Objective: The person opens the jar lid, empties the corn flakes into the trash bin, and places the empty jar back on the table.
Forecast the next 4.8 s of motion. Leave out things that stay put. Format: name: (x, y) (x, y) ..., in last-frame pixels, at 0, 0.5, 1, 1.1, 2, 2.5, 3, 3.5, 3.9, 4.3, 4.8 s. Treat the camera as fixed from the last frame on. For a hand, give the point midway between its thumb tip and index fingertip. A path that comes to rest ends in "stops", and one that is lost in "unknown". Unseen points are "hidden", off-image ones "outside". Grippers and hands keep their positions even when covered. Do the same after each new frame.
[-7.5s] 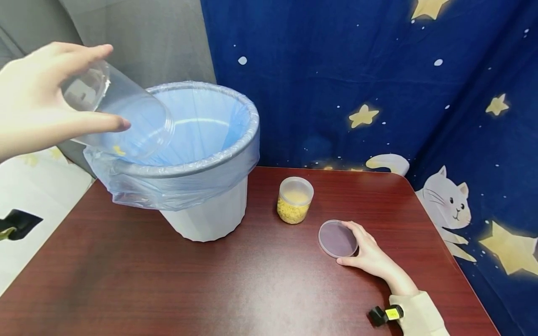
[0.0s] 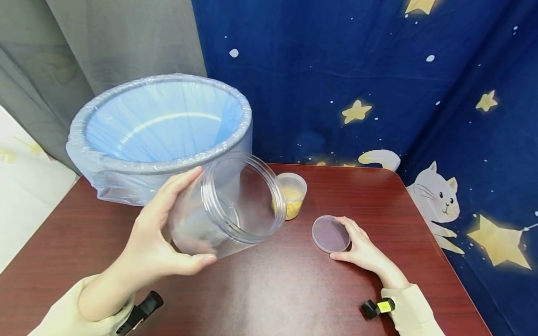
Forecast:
empty clear plastic jar: (225, 207) (235, 214) (243, 220) (245, 222) (253, 231) (256, 230) (257, 233) (255, 229) stops
left hand: (202, 213) (216, 222) (227, 224) (228, 224) (241, 230) (245, 231) (246, 235) (244, 230) stops

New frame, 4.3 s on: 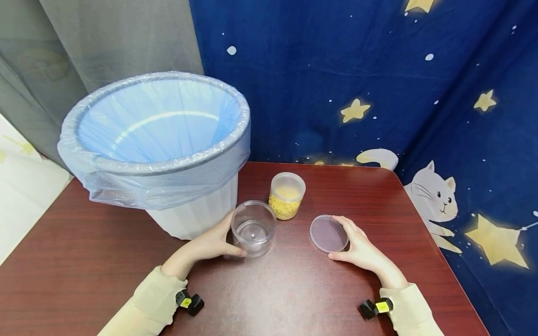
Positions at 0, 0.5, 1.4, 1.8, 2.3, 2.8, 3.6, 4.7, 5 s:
clear jar of corn flakes: (286, 199) (286, 199) (286, 199) (286, 199) (285, 199) (289, 200) (305, 197) (300, 205) (297, 208)
translucent screw lid: (288, 185) (288, 185) (288, 185) (288, 185) (287, 187) (292, 189) (311, 185) (315, 192) (315, 196)
left hand: (240, 228) (241, 228) (241, 229) (241, 228) (241, 228) (242, 229) (237, 227) (266, 210) (275, 212)
right hand: (326, 237) (324, 226) (291, 190) (282, 188) (282, 186) (287, 187) (304, 183) (314, 191) (314, 197)

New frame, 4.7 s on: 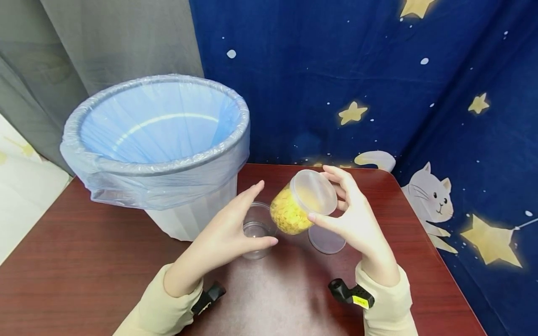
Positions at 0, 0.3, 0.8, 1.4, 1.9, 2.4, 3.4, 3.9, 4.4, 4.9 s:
clear jar of corn flakes: (298, 205) (295, 208) (287, 216) (279, 227) (278, 238) (275, 239) (268, 231) (268, 232) (266, 231) (269, 243)
translucent screw lid: (314, 192) (313, 196) (304, 204) (301, 220) (301, 231) (299, 233) (292, 223) (291, 222) (289, 222) (293, 234)
left hand: (265, 211) (274, 212) (281, 218) (275, 225) (274, 237) (271, 240) (266, 231) (265, 230) (264, 234) (265, 241)
right hand: (313, 192) (312, 197) (303, 205) (295, 217) (292, 233) (291, 236) (285, 226) (284, 226) (282, 229) (285, 235)

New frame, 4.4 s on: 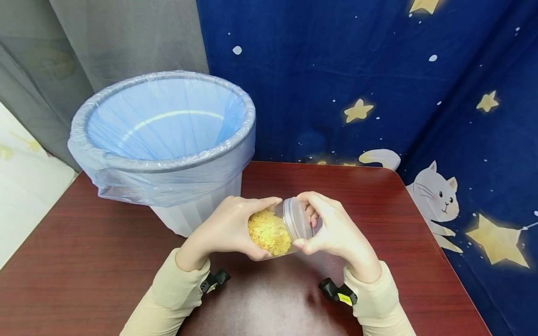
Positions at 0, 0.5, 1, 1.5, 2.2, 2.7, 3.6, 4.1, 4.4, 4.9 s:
clear jar of corn flakes: (273, 230) (276, 242) (271, 227) (274, 231) stops
translucent screw lid: (297, 220) (301, 232) (292, 217) (295, 222) (295, 222) (296, 224) stops
right hand: (289, 228) (293, 233) (293, 213) (286, 220) (286, 219) (288, 224) (291, 226) (294, 212) (290, 217) (288, 222)

